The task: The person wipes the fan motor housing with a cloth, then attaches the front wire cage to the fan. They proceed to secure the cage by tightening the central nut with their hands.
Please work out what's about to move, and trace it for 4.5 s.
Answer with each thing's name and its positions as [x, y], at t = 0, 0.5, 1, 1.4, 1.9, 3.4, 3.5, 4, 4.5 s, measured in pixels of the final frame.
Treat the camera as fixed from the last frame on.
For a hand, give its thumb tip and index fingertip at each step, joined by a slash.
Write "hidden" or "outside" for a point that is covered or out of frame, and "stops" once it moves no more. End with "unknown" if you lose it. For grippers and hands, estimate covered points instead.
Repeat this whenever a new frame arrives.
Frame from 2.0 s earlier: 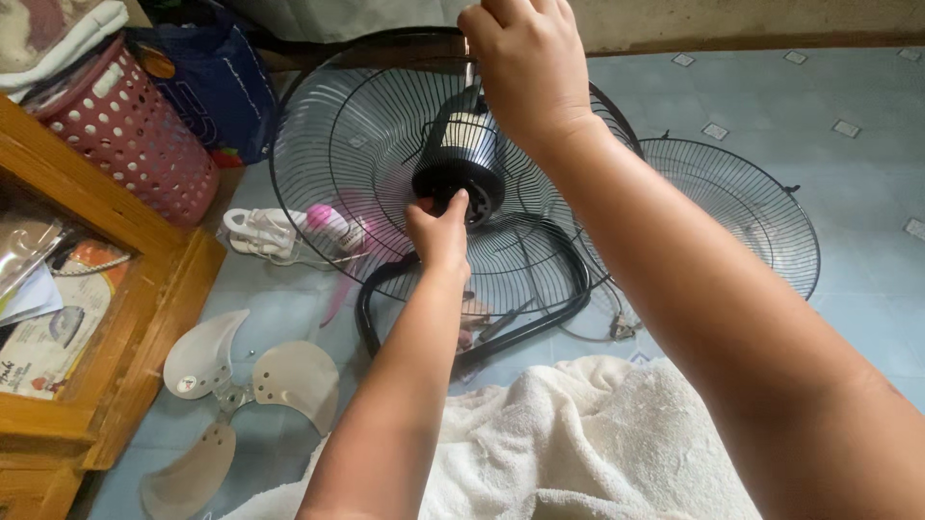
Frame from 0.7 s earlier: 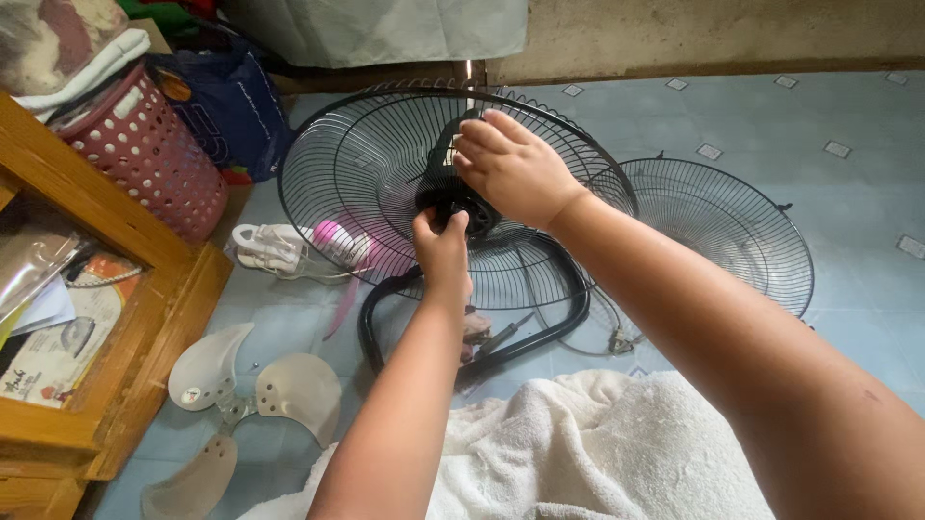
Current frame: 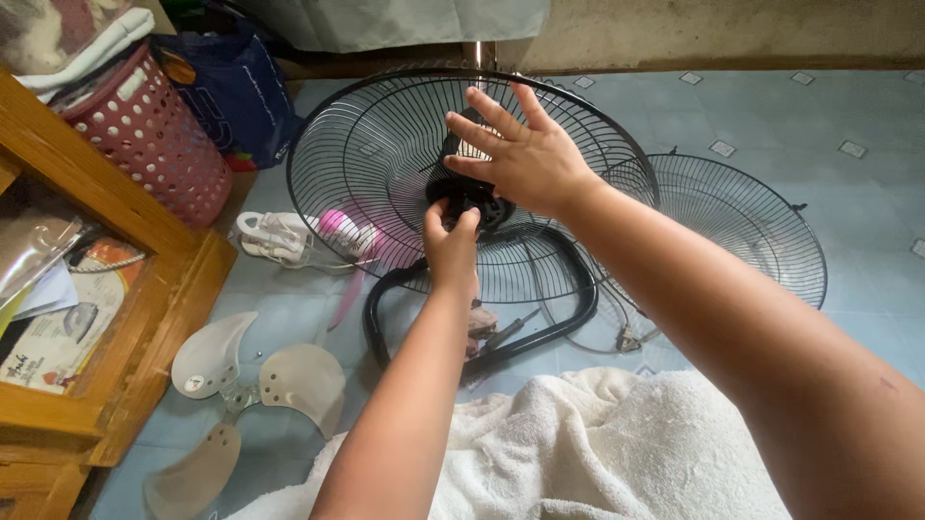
black plastic locking nut: [454, 218] [464, 230] [466, 262] [479, 265] [477, 264] [471, 254] [470, 253] [462, 249] [459, 243]
left hand: [474, 211]/[453, 196] [466, 226]/[456, 206] [453, 246]/[460, 238] [465, 253]/[471, 236] [462, 254]/[454, 227] [457, 234]/[460, 214] [456, 233]/[451, 212] [458, 227]/[449, 199] [453, 221]/[450, 199]

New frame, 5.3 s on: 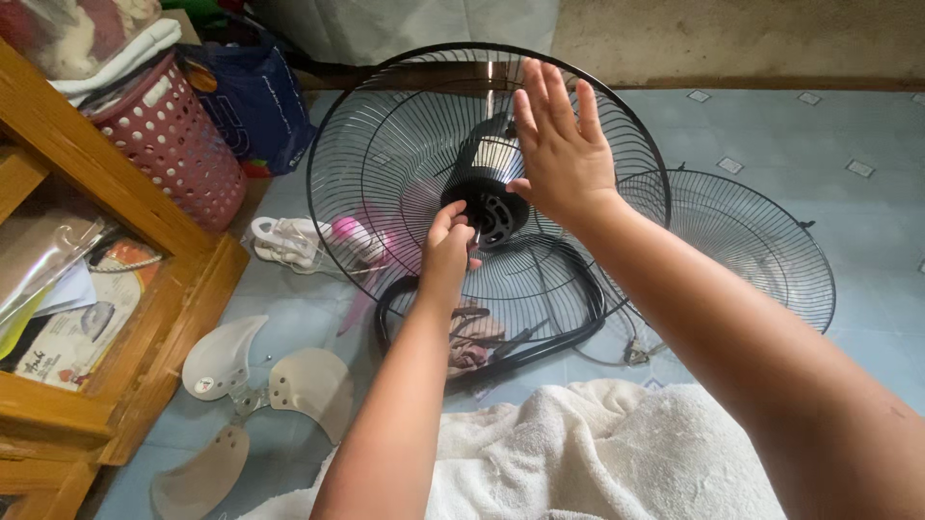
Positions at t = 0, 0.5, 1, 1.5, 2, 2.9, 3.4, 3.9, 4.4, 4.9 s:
black plastic locking nut: [471, 248] [458, 240] [441, 239] [435, 236] hidden hidden hidden hidden [465, 252] [476, 251]
left hand: [467, 231]/[464, 204] [452, 227]/[445, 198] [437, 220]/[412, 180] [431, 215]/[405, 175] [447, 203]/[420, 153] [476, 220]/[456, 171] [478, 223]/[453, 172] [481, 221]/[449, 181] [455, 244]/[449, 234] [462, 238]/[464, 236]
right hand: [512, 187]/[520, 89] [515, 187]/[536, 87] [513, 180]/[517, 76] [511, 180]/[509, 80] [511, 185]/[522, 90] [503, 201]/[488, 137] [504, 225]/[475, 167] [501, 220]/[473, 166] [506, 207]/[474, 165] [504, 198]/[472, 162]

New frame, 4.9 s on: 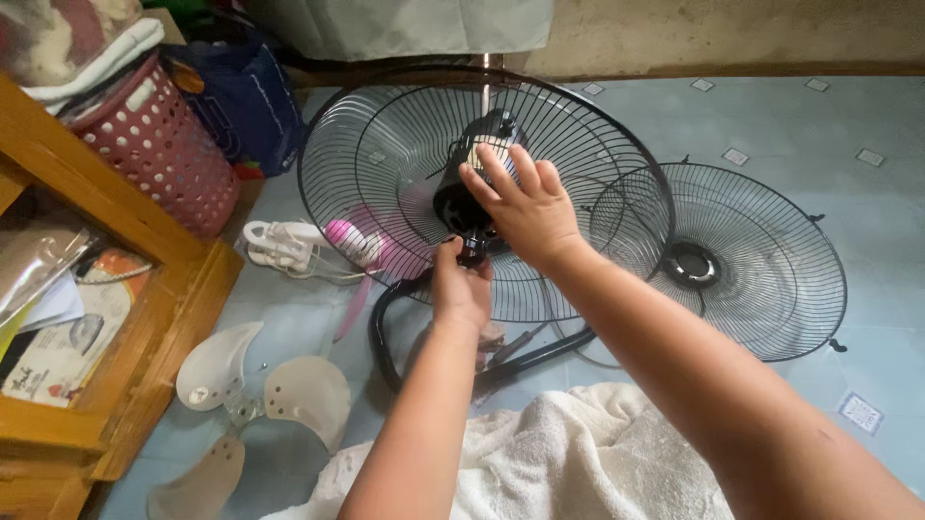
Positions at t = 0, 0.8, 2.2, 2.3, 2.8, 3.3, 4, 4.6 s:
black wire rear fan guard: [486, 194] [480, 190] [473, 183] [473, 184] [473, 182] stops
black plastic locking nut: [471, 253] [461, 225] [469, 226] [470, 227] [472, 219] [468, 216] [462, 222] [463, 222]
left hand: [456, 241]/[459, 238] [476, 208]/[454, 214] [449, 203]/[467, 214] [453, 202]/[468, 211] [490, 227]/[463, 212] [489, 223]/[482, 213] [472, 224]/[457, 206] [484, 226]/[450, 207]
right hand: [498, 200]/[464, 163] [496, 209]/[464, 164] [494, 215]/[458, 162] [494, 216]/[458, 163] [487, 225]/[460, 163] [494, 213]/[457, 160] stops

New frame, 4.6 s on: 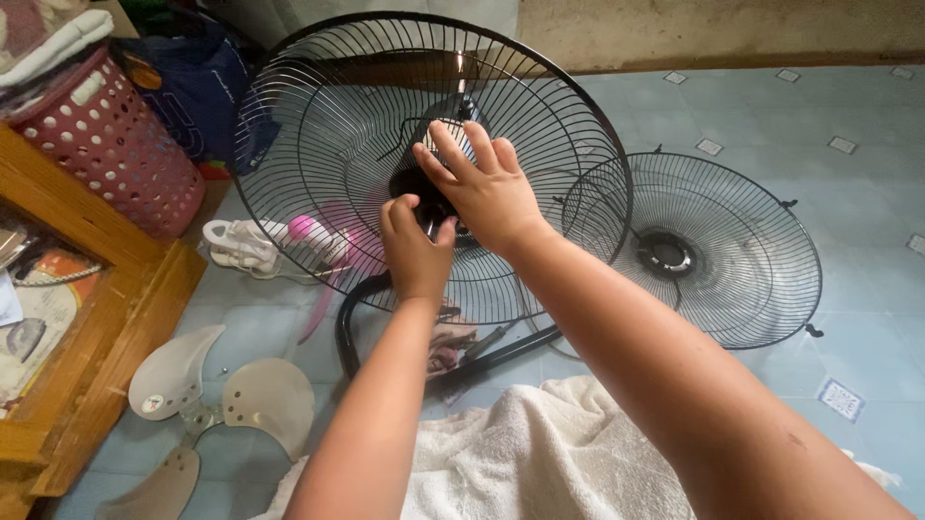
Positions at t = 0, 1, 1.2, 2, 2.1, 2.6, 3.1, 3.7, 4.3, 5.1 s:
left hand: [452, 221]/[415, 201] [444, 201]/[419, 219] [427, 196]/[440, 211] [453, 228]/[421, 191] [450, 228]/[425, 190] [439, 228]/[410, 194] [449, 220]/[415, 199] [452, 232]/[435, 197] [409, 204]/[405, 217] [454, 227]/[433, 202]

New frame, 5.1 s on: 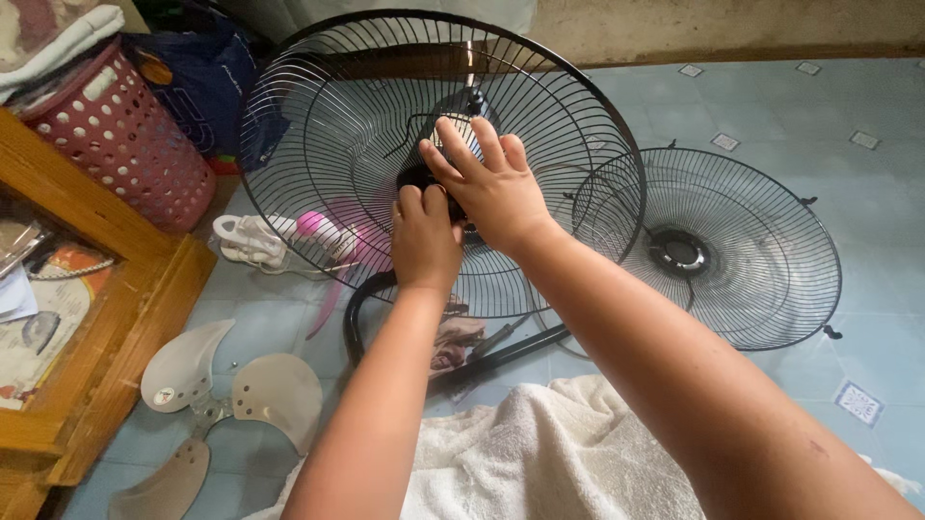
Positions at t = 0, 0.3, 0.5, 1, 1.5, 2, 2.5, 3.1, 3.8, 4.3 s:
left hand: [461, 223]/[439, 198] [430, 195]/[411, 202] [424, 194]/[441, 203] [406, 189]/[428, 193] [430, 192]/[438, 202] [460, 199]/[422, 195] [436, 190]/[435, 213] [422, 201]/[425, 211] [469, 214]/[421, 207] [440, 187]/[450, 221]

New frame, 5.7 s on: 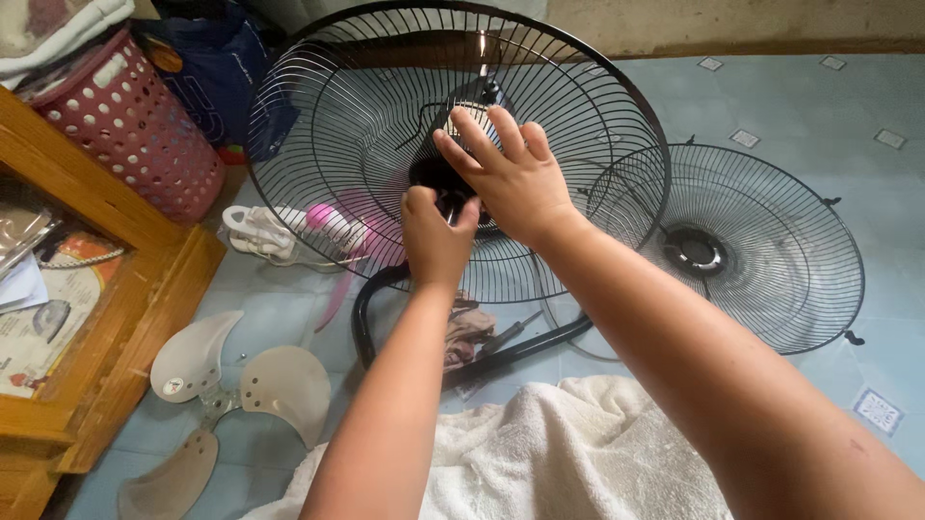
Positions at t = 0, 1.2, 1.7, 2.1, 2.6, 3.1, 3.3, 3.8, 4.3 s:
left hand: [478, 199]/[434, 195] [479, 205]/[437, 190] [470, 190]/[436, 201] [449, 188]/[454, 200] [474, 205]/[438, 196] [474, 218]/[446, 188] [480, 205]/[423, 187] [480, 195]/[421, 191] [470, 190]/[434, 199]

